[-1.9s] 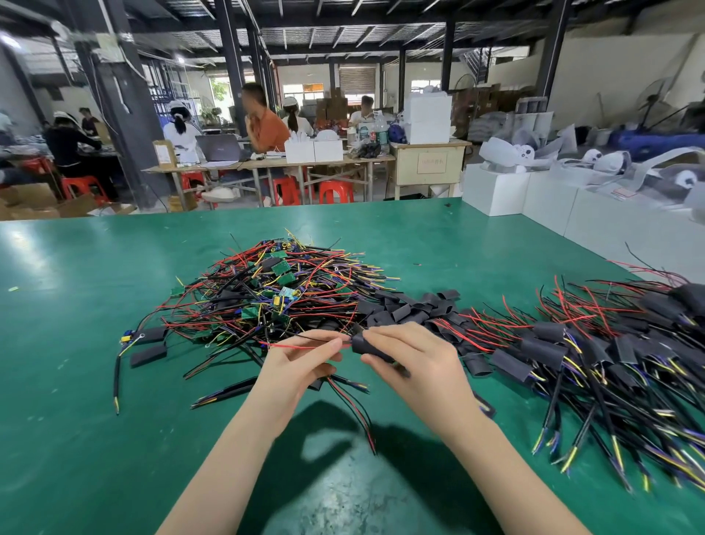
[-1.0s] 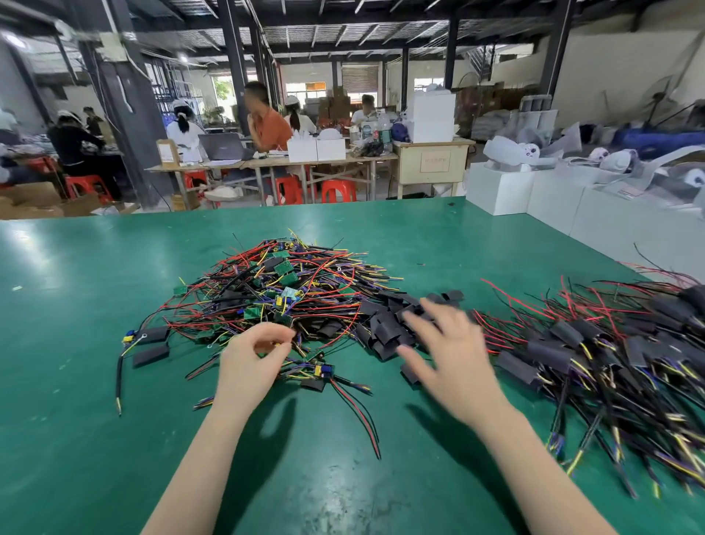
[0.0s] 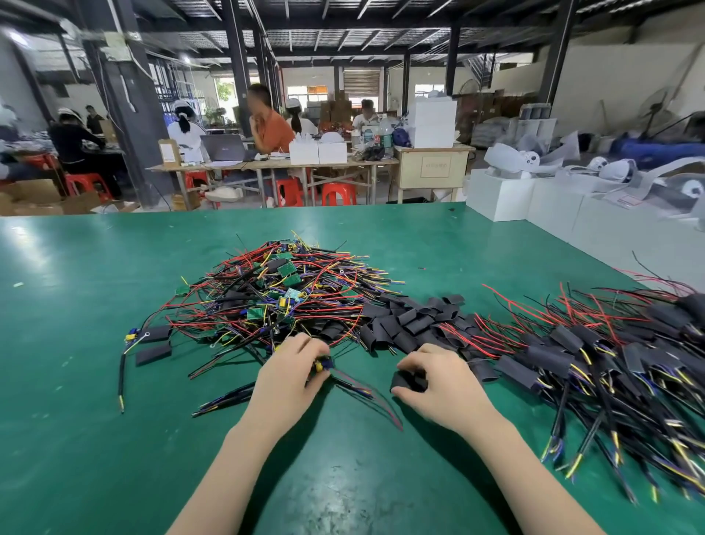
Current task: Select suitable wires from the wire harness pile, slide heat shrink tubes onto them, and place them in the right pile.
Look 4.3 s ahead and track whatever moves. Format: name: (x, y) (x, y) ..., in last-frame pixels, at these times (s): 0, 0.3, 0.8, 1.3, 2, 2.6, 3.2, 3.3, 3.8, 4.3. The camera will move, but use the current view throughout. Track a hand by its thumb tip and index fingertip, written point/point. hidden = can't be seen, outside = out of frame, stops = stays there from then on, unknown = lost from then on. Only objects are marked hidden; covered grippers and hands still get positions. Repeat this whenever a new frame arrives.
wire harness with small circuit board: (319, 365) (248, 310) (236, 317) (257, 307) (236, 312) (289, 310) (276, 303) (270, 305) (295, 325) (328, 346)
wire harness with green circuit board: hidden hidden hidden hidden hidden hidden (277, 351) (278, 352) (285, 377) (311, 398)
black heat shrink tube: (408, 382) (410, 385) (401, 392) (399, 397) (394, 395) (398, 387) (391, 379) (387, 374) (340, 382) (371, 351)
left hand: (327, 367)/(330, 351) (256, 307)/(249, 305) (231, 307)/(240, 308) (264, 308)/(256, 299) (234, 295)/(233, 301) (297, 318)/(290, 305) (278, 310)/(277, 297) (275, 305)/(272, 299) (302, 316)/(303, 313) (331, 340)/(341, 328)
right hand: (392, 387)/(395, 370) (384, 397)/(398, 373) (396, 397)/(390, 372) (391, 407)/(394, 385) (388, 404)/(404, 390) (397, 391)/(406, 387) (392, 385)/(394, 381) (387, 383)/(391, 380) (344, 394)/(339, 379) (375, 363)/(362, 350)

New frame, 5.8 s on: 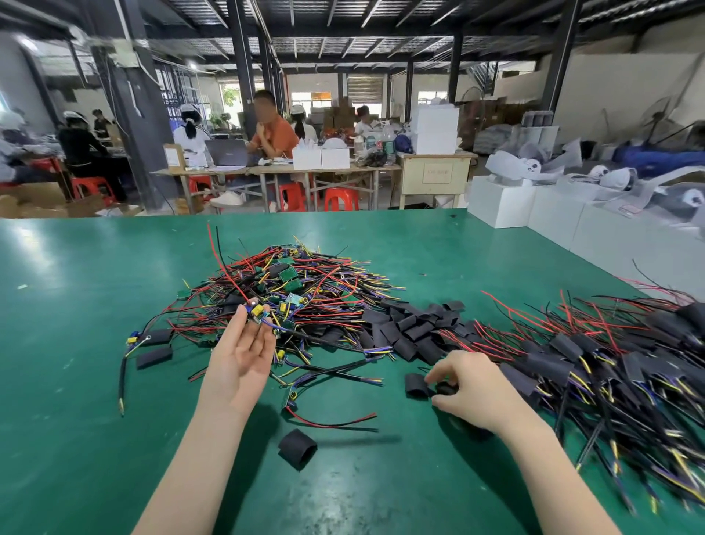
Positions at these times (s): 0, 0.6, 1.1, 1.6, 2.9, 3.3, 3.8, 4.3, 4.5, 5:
wire harness with small circuit board: (257, 311) (254, 311) (252, 311) (253, 311) (358, 354) (364, 357) (370, 368) (369, 367) (371, 370) (371, 362)
black heat shrink tube: (446, 387) (436, 389) (433, 371) (402, 353) (388, 355) (386, 357) (380, 370) (378, 369) (377, 372) (376, 359)
left hand: (247, 308)/(255, 311) (245, 309)/(256, 307) (243, 308)/(252, 308) (242, 308)/(256, 305) (361, 370)/(355, 345) (357, 371)/(360, 354) (369, 381)/(362, 367) (352, 369)/(353, 363) (356, 373)/(356, 372) (357, 371)/(354, 362)
right hand: (429, 394)/(425, 379) (420, 393)/(429, 377) (430, 381)/(426, 353) (395, 369)/(396, 327) (388, 370)/(384, 330) (388, 372)/(384, 329) (380, 381)/(373, 343) (377, 379)/(368, 349) (380, 380)/(366, 356) (378, 381)/(386, 340)

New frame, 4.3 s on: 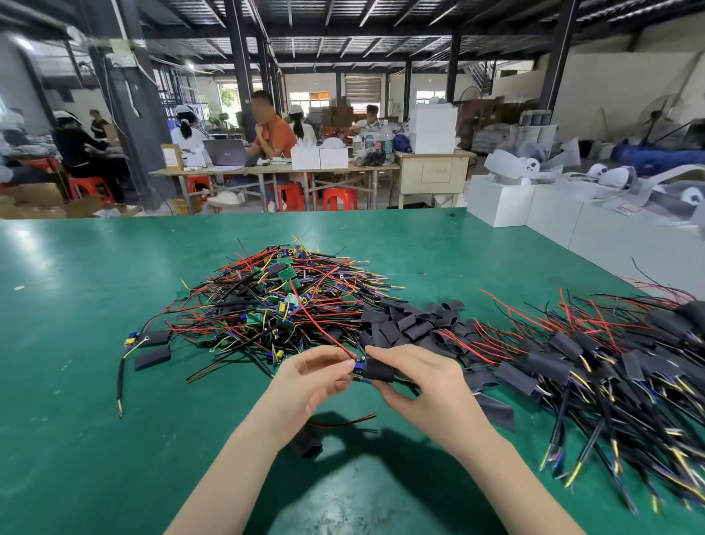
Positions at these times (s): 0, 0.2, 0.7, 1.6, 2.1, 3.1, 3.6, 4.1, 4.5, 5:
wire harness with small circuit board: (369, 367) (370, 371) (370, 362) (365, 361) (368, 361) (532, 339) (540, 343) stops
black heat shrink tube: (378, 370) (377, 372) (376, 360) (368, 361) (369, 361) (532, 339) (540, 343) stops
left hand: (352, 370)/(353, 363) (356, 374)/(356, 373) (357, 371)/(353, 362) (348, 367)/(349, 361) (359, 365)/(366, 358) (308, 341)/(316, 334) (283, 364)/(281, 349) (298, 364)/(285, 322) (298, 355)/(297, 345) (328, 370)/(323, 363)
right hand: (377, 380)/(368, 350) (380, 381)/(366, 356) (378, 381)/(386, 340) (380, 371)/(375, 337) (376, 381)/(369, 351) (520, 339)/(529, 323) (411, 386)/(429, 387) (415, 400)/(438, 396) (411, 400)/(434, 390) (420, 401)/(434, 394)

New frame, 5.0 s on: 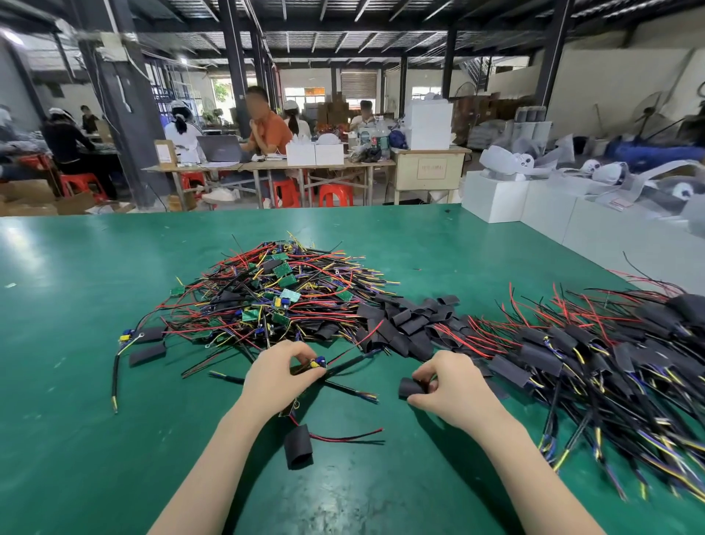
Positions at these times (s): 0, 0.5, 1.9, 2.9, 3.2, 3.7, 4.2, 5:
black heat shrink tube: (411, 388) (410, 356) (385, 347) (375, 366) (372, 368) (368, 368) (370, 362) (376, 367)
wire harness with green circuit board: (315, 362) (239, 288) (238, 295) (347, 365) (345, 367) (352, 366) (355, 364) (359, 366)
left hand: (324, 365)/(319, 358) (236, 295)/(248, 273) (235, 298)/(255, 276) (355, 356)/(349, 369) (355, 348)/(339, 374) (353, 349)/(337, 373) (351, 349)/(346, 375) (354, 358)/(349, 364)
right hand: (415, 394)/(429, 387) (408, 369)/(409, 356) (380, 363)/(381, 346) (378, 376)/(374, 358) (372, 380)/(367, 359) (371, 383)/(367, 357) (373, 378)/(371, 350) (372, 384)/(366, 357)

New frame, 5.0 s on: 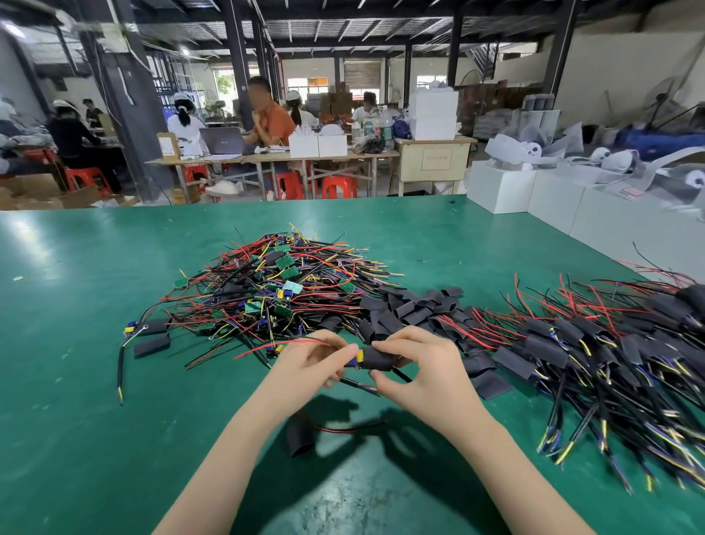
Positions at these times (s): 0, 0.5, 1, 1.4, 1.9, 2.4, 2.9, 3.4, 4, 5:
black heat shrink tube: (378, 359) (374, 362) (413, 336) (530, 326) stops
wire harness with green circuit board: (361, 357) (370, 362) (413, 336) (530, 326) stops
black heat shrink tube: (476, 365) (476, 365) (476, 365) (476, 365) (444, 370) (429, 377) (428, 373) (420, 380) (416, 375) (399, 352)
wire harness with small circuit board: hidden hidden hidden hidden hidden hidden (275, 300) (266, 313) (178, 277) (259, 302)
left hand: (356, 350)/(351, 356) (356, 360)/(352, 357) (329, 348)/(335, 348) (279, 340)/(283, 329) (280, 351)/(288, 350) (251, 341)/(257, 339) (281, 331)/(282, 302) (271, 316)/(272, 303) (188, 263)/(194, 264) (248, 288)/(257, 286)
right hand: (374, 375)/(369, 349) (371, 378)/(364, 353) (416, 355)/(414, 336) (515, 335)/(537, 306) (434, 370)/(441, 359) (431, 374)/(454, 382) (433, 372)/(435, 369) (415, 380)/(416, 372) (412, 378)/(410, 358) (401, 365)/(388, 343)

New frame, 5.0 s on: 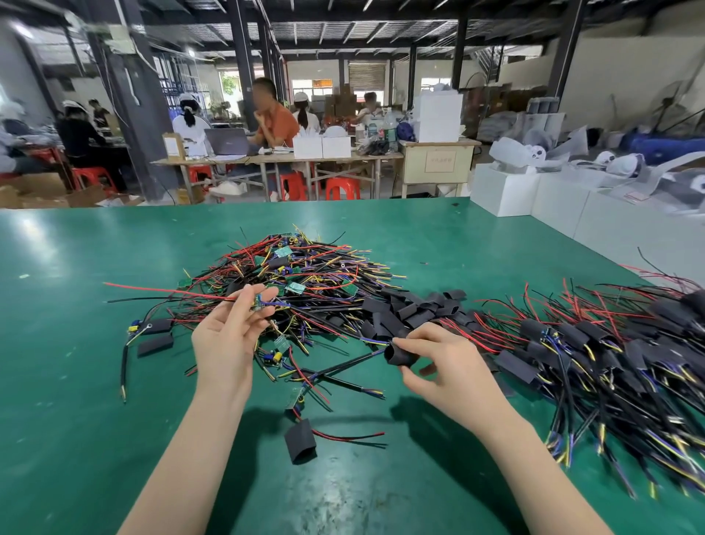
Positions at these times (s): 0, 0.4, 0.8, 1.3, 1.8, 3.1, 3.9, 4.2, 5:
black heat shrink tube: (401, 354) (397, 353) (386, 358) (379, 359) (381, 358) (384, 370) (493, 291) hidden hidden
wire harness with small circuit board: (262, 302) (270, 307) (343, 344) (360, 356) (362, 354) (380, 370) (493, 290) hidden hidden
left hand: (251, 289)/(260, 286) (268, 295)/(274, 294) (347, 326)/(355, 326) (360, 353)/(363, 352) (351, 355)/(362, 343) (364, 377)/(366, 363) (301, 335)/(312, 330) (270, 330)/(277, 321) (274, 339)/(269, 326)
right hand: (403, 367)/(390, 345) (400, 368)/(390, 344) (389, 372)/(384, 349) (382, 369)/(374, 344) (381, 371)/(372, 342) (370, 384)/(367, 356) (486, 296)/(494, 270) (498, 335)/(530, 310) (415, 364)/(397, 353)

